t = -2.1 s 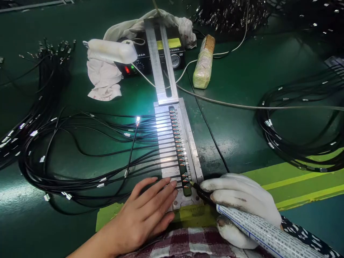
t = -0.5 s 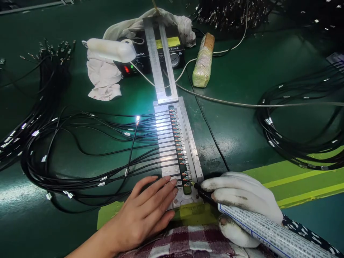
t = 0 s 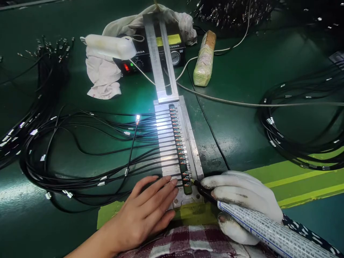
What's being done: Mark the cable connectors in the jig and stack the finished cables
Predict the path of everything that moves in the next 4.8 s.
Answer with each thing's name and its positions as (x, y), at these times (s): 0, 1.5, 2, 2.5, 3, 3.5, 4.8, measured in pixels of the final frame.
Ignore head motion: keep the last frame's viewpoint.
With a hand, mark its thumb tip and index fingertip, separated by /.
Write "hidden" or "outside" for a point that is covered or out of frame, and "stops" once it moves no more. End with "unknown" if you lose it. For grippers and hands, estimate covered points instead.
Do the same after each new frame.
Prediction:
pen-shaped tool with printed white barrel: (257, 225) (266, 241) (267, 242) (266, 240) (263, 237) (264, 238) (266, 233)
right hand: (224, 209)/(214, 199) (229, 223)/(219, 212) (229, 226)/(219, 213) (229, 228)/(220, 214) (226, 220)/(218, 209) stops

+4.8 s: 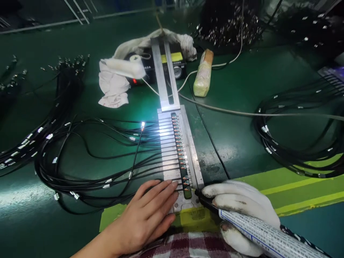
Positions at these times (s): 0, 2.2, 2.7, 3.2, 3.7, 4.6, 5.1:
pen-shaped tool with printed white barrel: (257, 231) (241, 80) (224, 83) (213, 85) stops
tape-wrapped brown sleeve: (203, 73) (201, 142) (208, 119) (214, 101) stops
single black cable with metal connector: (131, 174) (131, 174) (131, 178) (104, 173) (87, 180) (96, 176) (101, 173)
white cloth rag: (113, 88) (113, 88) (113, 88) (114, 86) (90, 89) (94, 102) (92, 101)
left hand: (171, 213)/(180, 199) (190, 204)/(183, 146) (137, 147)/(133, 150) (78, 129)/(97, 137) (60, 139)/(88, 141) (81, 141)/(97, 141) (91, 143)/(98, 137)
right hand: (223, 223)/(215, 209) (233, 93)/(210, 98) (194, 100)/(194, 90) (105, 89)/(112, 90) (78, 107)/(98, 110) (75, 126)/(98, 127) (74, 127)/(97, 125)

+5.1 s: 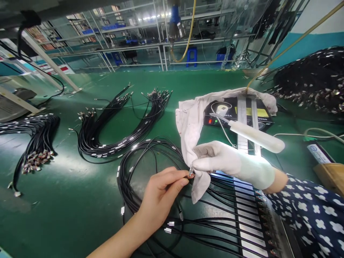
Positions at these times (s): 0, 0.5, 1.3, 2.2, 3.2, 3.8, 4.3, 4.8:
single black cable with metal connector: (181, 215) (184, 213) (184, 220) (183, 225) (181, 225) (174, 225) (176, 217) (171, 181)
white cloth rag: (190, 135) (192, 132) (188, 130) (188, 128) (187, 131) (188, 131) (190, 118) (190, 118)
left hand: (187, 179)/(197, 177) (187, 182)/(196, 177) (185, 175)/(188, 176) (187, 174)/(190, 177) (183, 172)/(185, 176) (178, 167)/(180, 172) (177, 165)/(176, 170) (179, 163)/(169, 173)
right hand: (192, 166)/(205, 168) (193, 169)/(202, 172) (177, 169)/(185, 168) (181, 173)/(188, 173) (181, 171)/(182, 166) (184, 151)/(184, 153) (189, 147)/(185, 137) (253, 105)/(255, 101)

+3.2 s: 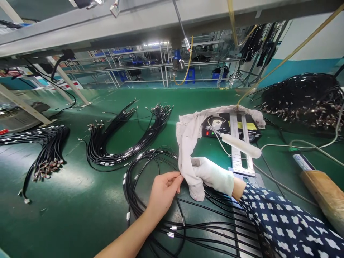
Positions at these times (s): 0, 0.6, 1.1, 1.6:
single black cable with metal connector: (184, 221) (179, 219) (179, 213) (174, 186)
white cloth rag: (188, 142) (189, 142) (190, 130) (190, 130)
left hand: (185, 177)/(187, 181) (181, 172)/(182, 177) (180, 171)/(179, 176) (181, 170)/(172, 180)
right hand: (183, 175)/(184, 171) (186, 158)/(186, 161) (189, 155)/(186, 146) (243, 120)/(244, 117)

